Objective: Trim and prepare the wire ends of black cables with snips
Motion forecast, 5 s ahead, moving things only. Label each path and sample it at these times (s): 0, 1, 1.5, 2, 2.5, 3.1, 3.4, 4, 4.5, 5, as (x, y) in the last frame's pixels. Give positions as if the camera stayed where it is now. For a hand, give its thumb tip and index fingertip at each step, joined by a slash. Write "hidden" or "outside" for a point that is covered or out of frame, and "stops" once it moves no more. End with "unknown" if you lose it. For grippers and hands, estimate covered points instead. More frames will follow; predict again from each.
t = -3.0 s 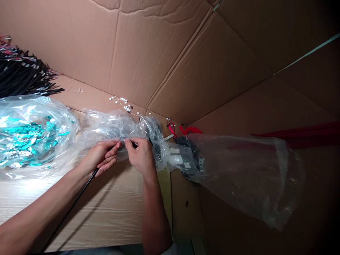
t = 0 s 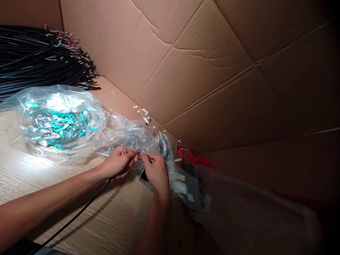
black cable: (88, 205) (87, 205) (84, 209) (81, 213) (80, 208) (77, 212) (76, 213) (75, 214) stops
left hand: (141, 153)/(137, 161) (137, 156)/(133, 167) (134, 156)/(130, 167) (133, 156)/(131, 165) (133, 155)/(130, 163) (129, 158)/(130, 162) (130, 157)/(130, 161) (127, 159)/(129, 159) (126, 162)/(131, 158) (126, 161)/(131, 156)

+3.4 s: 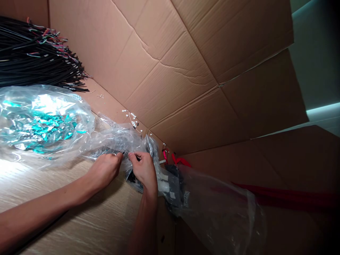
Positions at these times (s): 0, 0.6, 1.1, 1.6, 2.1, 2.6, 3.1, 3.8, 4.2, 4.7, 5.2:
black cable: (58, 219) (57, 220) (56, 222) (55, 221) (56, 220) (58, 221) (74, 215) (73, 210) (75, 203) stops
small black snips: (137, 157) (135, 157) (134, 157) (134, 156) (134, 156) (136, 155) (135, 163) (134, 164) (135, 165) stops
left hand: (118, 159)/(117, 162) (115, 160)/(117, 160) (113, 164)/(118, 160) (114, 163)/(118, 158) (114, 163)/(121, 155) (121, 159)/(122, 161) (126, 155)/(123, 164) (127, 153)/(122, 162) (124, 154)/(119, 162) (124, 156)/(120, 162) (128, 158)/(121, 164)
right hand: (130, 152)/(127, 160) (128, 153)/(127, 162) (127, 153)/(125, 160) (128, 152)/(126, 160) (128, 152)/(127, 158) (132, 150)/(129, 156) (131, 158)/(126, 163) (130, 158)/(124, 161) (131, 158)/(125, 164) (131, 160)/(125, 163) (132, 160)/(126, 167)

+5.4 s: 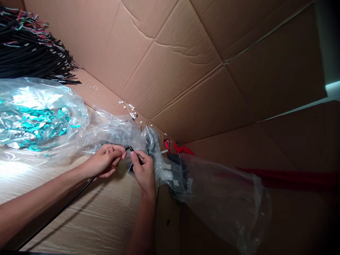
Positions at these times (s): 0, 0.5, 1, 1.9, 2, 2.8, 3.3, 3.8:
black cable: (75, 198) (71, 209) (63, 213) (61, 215) (61, 215) (59, 215) stops
left hand: (129, 149)/(124, 158) (126, 152)/(121, 161) (119, 153)/(118, 158) (120, 152)/(118, 157) (118, 152)/(118, 156) (119, 152)/(120, 154) (116, 156)/(123, 149) (115, 157)/(125, 149)

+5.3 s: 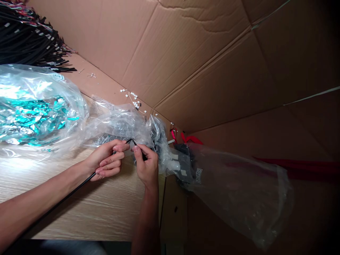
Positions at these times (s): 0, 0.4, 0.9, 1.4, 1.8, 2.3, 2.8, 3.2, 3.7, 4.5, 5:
black cable: (75, 190) (74, 188) (73, 188) (73, 189) (75, 194) (64, 210) (64, 203) (61, 199) (59, 198) (59, 204) (59, 205)
left hand: (125, 141)/(116, 149) (123, 138)/(113, 146) (122, 140)/(110, 147) (122, 140)/(110, 147) (127, 140)/(117, 151) (128, 153)/(122, 155) (128, 149)/(121, 159) (126, 146)/(120, 154) (123, 143)/(119, 152) (123, 146)/(120, 153) (122, 148)/(120, 154)
right hand: (136, 147)/(131, 154) (132, 144)/(129, 146) (131, 144)/(128, 147) (132, 145)/(128, 147) (134, 144)/(129, 149) (139, 152)/(136, 154) (132, 150)/(130, 149) (131, 145)/(127, 148) (129, 144)/(127, 147) (131, 144)/(128, 150) (132, 145)/(129, 148)

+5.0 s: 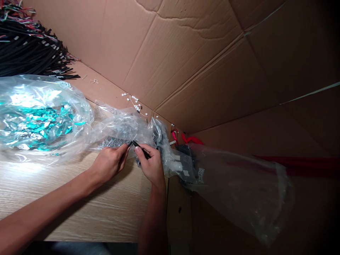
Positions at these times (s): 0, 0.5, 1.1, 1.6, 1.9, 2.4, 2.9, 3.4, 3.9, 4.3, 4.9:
black cable: (69, 207) (69, 207) (79, 197) (80, 193) (79, 192) (73, 203) (77, 206) (76, 206) (74, 209) (73, 209) (78, 201)
small black snips: (143, 150) (143, 151) (142, 151) (143, 150) (141, 151) (146, 151) (158, 155) (159, 155) (152, 151) (150, 151) (143, 152)
left hand: (126, 150)/(124, 157) (124, 153)/(126, 154) (132, 141)/(127, 155) (129, 140)/(125, 152) (128, 143)/(123, 152) (134, 154)/(126, 164) (131, 160)/(134, 157) (137, 156)/(130, 167) (126, 157)/(131, 153) (125, 155)/(130, 152) (132, 146)/(127, 157)
right hand: (136, 148)/(133, 151) (135, 147)/(133, 152) (135, 147)/(131, 149) (136, 146)/(133, 150) (136, 147)/(132, 150) (150, 150)/(139, 156) (149, 150)/(145, 152) (147, 151)/(144, 151) (142, 145)/(139, 154) (139, 147)/(137, 151) (139, 149)/(136, 155)

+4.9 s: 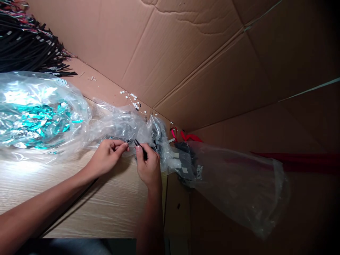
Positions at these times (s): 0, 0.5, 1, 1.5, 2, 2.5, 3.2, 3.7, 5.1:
black cable: (77, 199) (78, 198) (78, 200) (77, 201) (77, 205) (77, 206) (76, 207) (78, 204) (75, 207)
right hand: (138, 147)/(135, 153) (134, 151)/(129, 150) (134, 150)/(131, 147) (133, 146)/(128, 146) (131, 146)/(129, 154) (131, 146)/(128, 149) (132, 147)/(129, 153) (132, 147)/(127, 149) (133, 148)/(129, 149)

